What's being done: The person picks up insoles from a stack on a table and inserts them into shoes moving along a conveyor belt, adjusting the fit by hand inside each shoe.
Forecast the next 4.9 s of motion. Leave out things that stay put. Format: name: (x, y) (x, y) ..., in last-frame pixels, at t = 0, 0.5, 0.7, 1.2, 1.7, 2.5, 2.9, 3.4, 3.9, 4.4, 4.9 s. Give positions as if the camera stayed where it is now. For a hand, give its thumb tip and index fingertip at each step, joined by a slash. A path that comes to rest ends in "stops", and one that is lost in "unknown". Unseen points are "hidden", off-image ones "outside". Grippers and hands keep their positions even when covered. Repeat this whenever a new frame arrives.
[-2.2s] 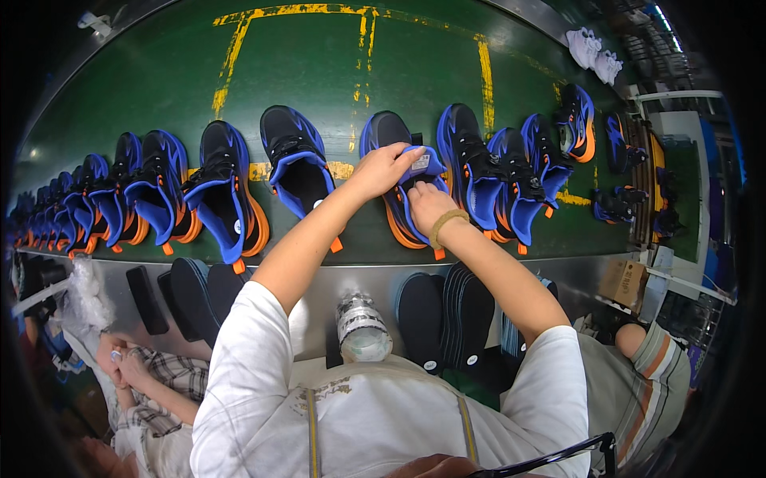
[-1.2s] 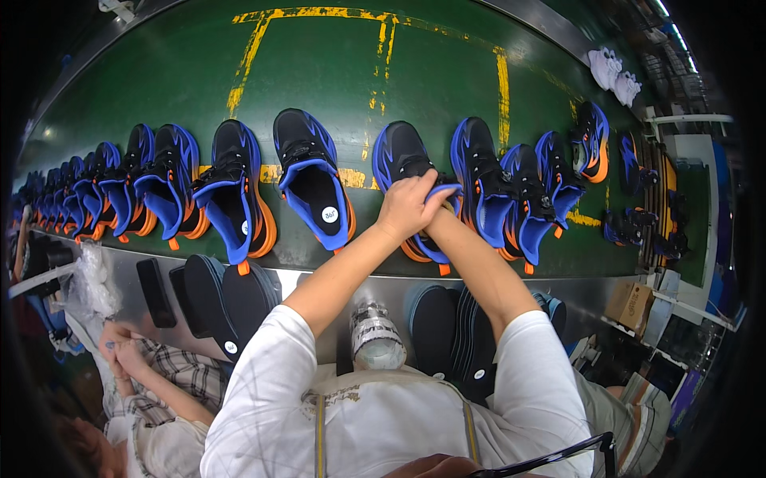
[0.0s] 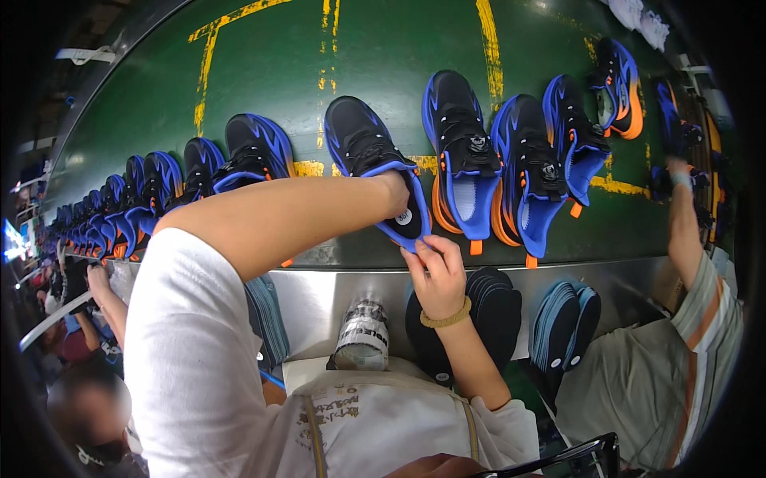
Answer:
black, blue and orange sneaker: (373, 167) (376, 165) (373, 163) (376, 194) (372, 167) (370, 165) (374, 175) stops
black, blue and orange sneaker: (461, 155) (461, 155) (461, 155) (461, 155) (461, 155) (461, 155) (461, 155) (453, 161) (458, 183) (454, 173) (446, 174)
black insole with blue underside: (407, 213) (403, 211) (406, 223) (390, 216) (391, 179) (390, 192) (399, 222) stops
black insole with blue underside: hidden hidden hidden hidden hidden (501, 332) (523, 318) (590, 320) (470, 216) (471, 198) (463, 193)
left hand: (377, 212)/(376, 207) (374, 217)/(372, 214) (384, 214)/(382, 213) (377, 196)/(374, 186) (391, 156)/(381, 136) (390, 159)/(385, 150) (297, 143)/(293, 165) (480, 149)/(467, 121) (485, 144)/(445, 147) (481, 144)/(445, 150) (471, 153)/(439, 158)
right hand: (406, 254)/(417, 243) (409, 252)/(421, 240) (410, 254)/(422, 243) (421, 275)/(429, 270) (397, 239)/(397, 191) (396, 237)/(395, 212) (519, 329)/(540, 308) (578, 334)/(580, 327) (468, 199)/(472, 196) (472, 222)/(481, 219) (458, 206)/(462, 197)

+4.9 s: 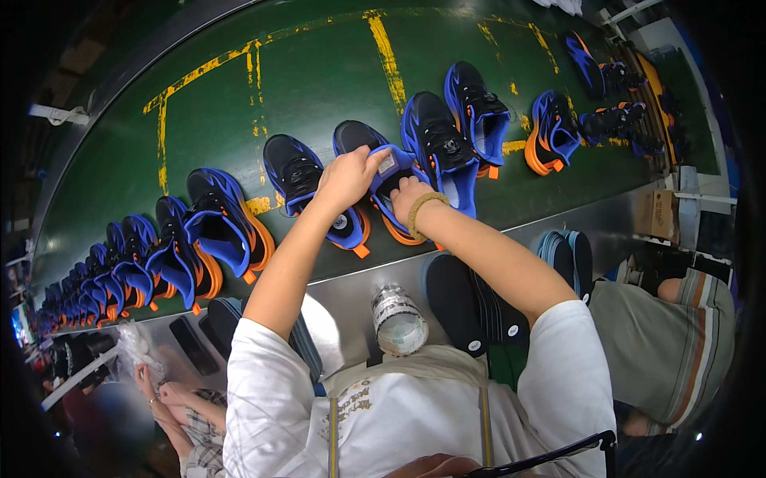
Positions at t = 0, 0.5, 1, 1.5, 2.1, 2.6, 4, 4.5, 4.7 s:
black, blue and orange sneaker: (440, 149) (440, 149) (440, 149) (440, 149) (440, 149) (440, 161) (438, 176) stops
black insole with blue underside: (393, 189) (392, 191) (395, 200) (404, 207) stops
black insole with blue underside: (452, 304) (452, 304) (452, 304) (452, 304) (471, 292) (504, 194) (449, 185) (448, 189) hidden
left hand: (385, 152)/(364, 166) (386, 152)/(364, 149) (383, 174)/(375, 159) (358, 186)/(356, 180) (371, 161)/(363, 173) (465, 151)/(449, 132) (453, 147)/(426, 159) (455, 155)/(427, 167) (461, 151)/(436, 165)
right hand: (395, 203)/(399, 197) (404, 218)/(400, 208) (405, 238)/(410, 224) (416, 260)/(414, 240) (477, 327)/(494, 302) (524, 233)/(527, 233) (449, 200)/(448, 197) (458, 217)/(451, 205) (464, 215)/(450, 199)

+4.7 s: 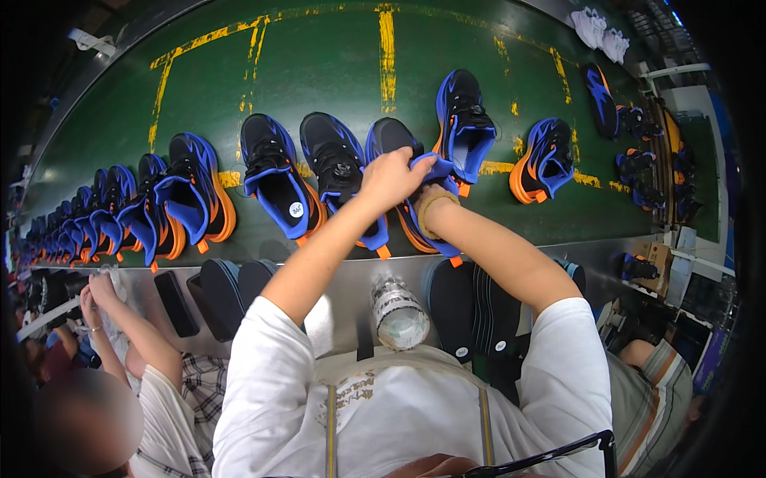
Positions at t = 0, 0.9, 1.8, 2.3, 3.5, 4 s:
black, blue and orange sneaker: (464, 129) (464, 129) (464, 129) (464, 129) (482, 182) (472, 179)
black insole with blue underside: hidden hidden (515, 285) (515, 285) (542, 243) (490, 197)
left hand: (434, 161)/(407, 170) (426, 160)/(411, 155) (407, 195)/(407, 189) (398, 171)/(393, 169) (500, 157)/(464, 158) (497, 160)/(468, 161)
right hand: (432, 227)/(421, 208) (420, 212)/(412, 195) (441, 273)/(445, 257) (492, 274)/(496, 259) (534, 233)/(531, 232) (492, 221)/(498, 211)

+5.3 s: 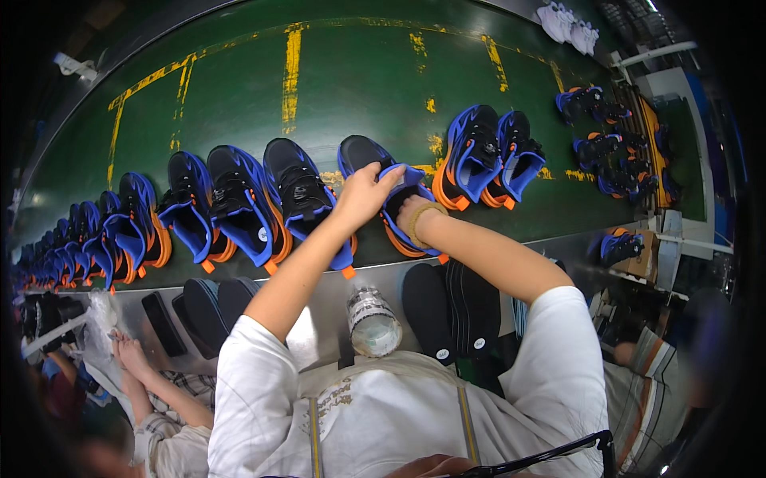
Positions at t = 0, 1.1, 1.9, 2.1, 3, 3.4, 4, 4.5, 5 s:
black, blue and orange sneaker: (383, 194) (393, 177) (395, 181) (394, 185) (378, 175) (392, 186) (379, 175) stops
black, blue and orange sneaker: (468, 157) (468, 157) (468, 157) (468, 157) (468, 157) (468, 157) (468, 157) (489, 171) (498, 179)
black insole with blue underside: (399, 206) hidden (412, 200) stops
black insole with blue underside: (426, 311) (426, 311) (426, 311) (426, 311) (426, 311) (426, 311) (426, 311) (426, 311) (486, 303)
left hand: (401, 170)/(379, 185) (428, 199)/(415, 177) (407, 173)/(399, 160) (402, 192)/(394, 183) (391, 179)/(386, 172) (392, 199)/(393, 191) (455, 330)/(453, 323) (447, 324)/(454, 310) (455, 322)/(469, 296)
right hand: (411, 229)/(400, 218) (395, 192)/(396, 188) (411, 239)/(422, 229) (433, 252)/(437, 244) (378, 230)/(381, 187) (429, 262)/(431, 246) (419, 227)/(427, 200) (502, 223)/(509, 205) (457, 325)/(479, 297)

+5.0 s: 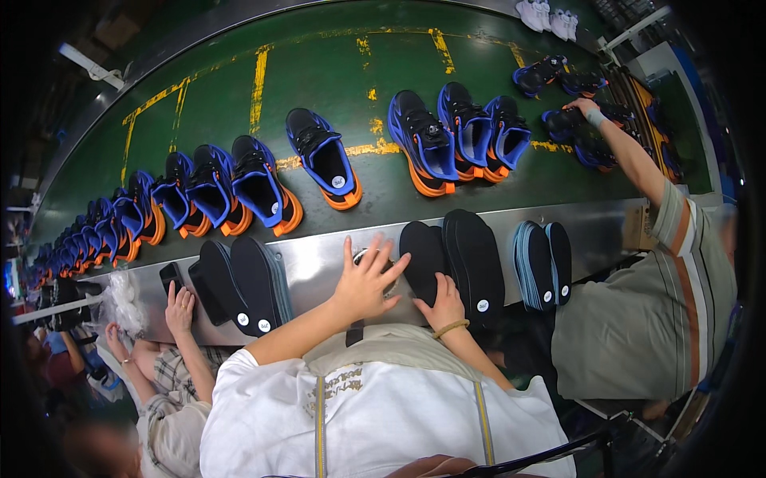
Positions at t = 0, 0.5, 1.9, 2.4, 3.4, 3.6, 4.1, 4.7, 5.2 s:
black, blue and orange sneaker: (423, 142) (423, 142) (416, 148) (405, 150) (400, 150) (403, 149) (392, 152) (385, 155) (378, 145)
black insole with blue underside: (424, 265) (438, 263) (429, 158) (419, 154) (416, 157) (420, 155) (403, 142) stops
black insole with blue underside: (475, 263) (475, 263) (475, 263) (475, 263) (475, 263) (475, 263) (475, 263) (513, 250) (534, 253)
left hand: (397, 290)/(404, 259) (394, 295)/(394, 261) (421, 123)/(410, 128) (406, 126)/(401, 127) (405, 131)/(400, 117) (408, 146)/(404, 125) (376, 149)/(372, 137) (362, 138)/(357, 130) (349, 109)/(347, 114)
right hand: (416, 303)/(438, 273) (448, 292)/(458, 268) (428, 188)/(437, 179) (415, 174)/(418, 175) (427, 198)/(438, 195) (421, 199)/(425, 187) (417, 219)/(418, 210) (506, 275)/(520, 251) (537, 267)/(542, 255)

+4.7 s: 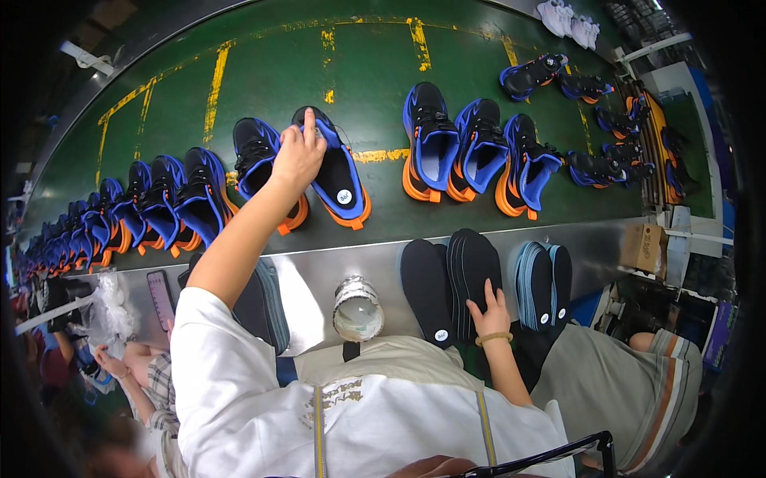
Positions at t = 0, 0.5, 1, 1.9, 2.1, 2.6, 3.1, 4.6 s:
black, blue and orange sneaker: (429, 141) (429, 141) (426, 142) (400, 163) (399, 161) (398, 166) (397, 164) (376, 161)
black, blue and orange sneaker: (478, 148) (478, 148) (478, 148) (478, 148) (478, 148) (478, 148) (478, 148) (455, 167)
black insole with blue underside: (480, 275) (505, 281) (508, 211) (419, 171) (415, 169) (413, 176) (414, 180) (375, 176)
black insole with blue underside: (426, 290) (426, 290) (426, 290) (426, 290) (426, 290) (426, 290) (426, 290) (537, 216)
left hand: (311, 149)/(308, 140) (288, 124)/(286, 128) (443, 141)/(446, 108) (408, 141)/(393, 136) (403, 139)/(389, 149) (400, 146)/(394, 144) (401, 149)/(390, 125) (472, 143)/(456, 132)
right hand: (469, 302)/(488, 277) (504, 298)/(513, 283) (504, 211)/(500, 211) (432, 201)/(435, 194) (424, 189)/(427, 188) (415, 196)/(414, 190) (427, 221)/(437, 215) (545, 257)/(559, 227)

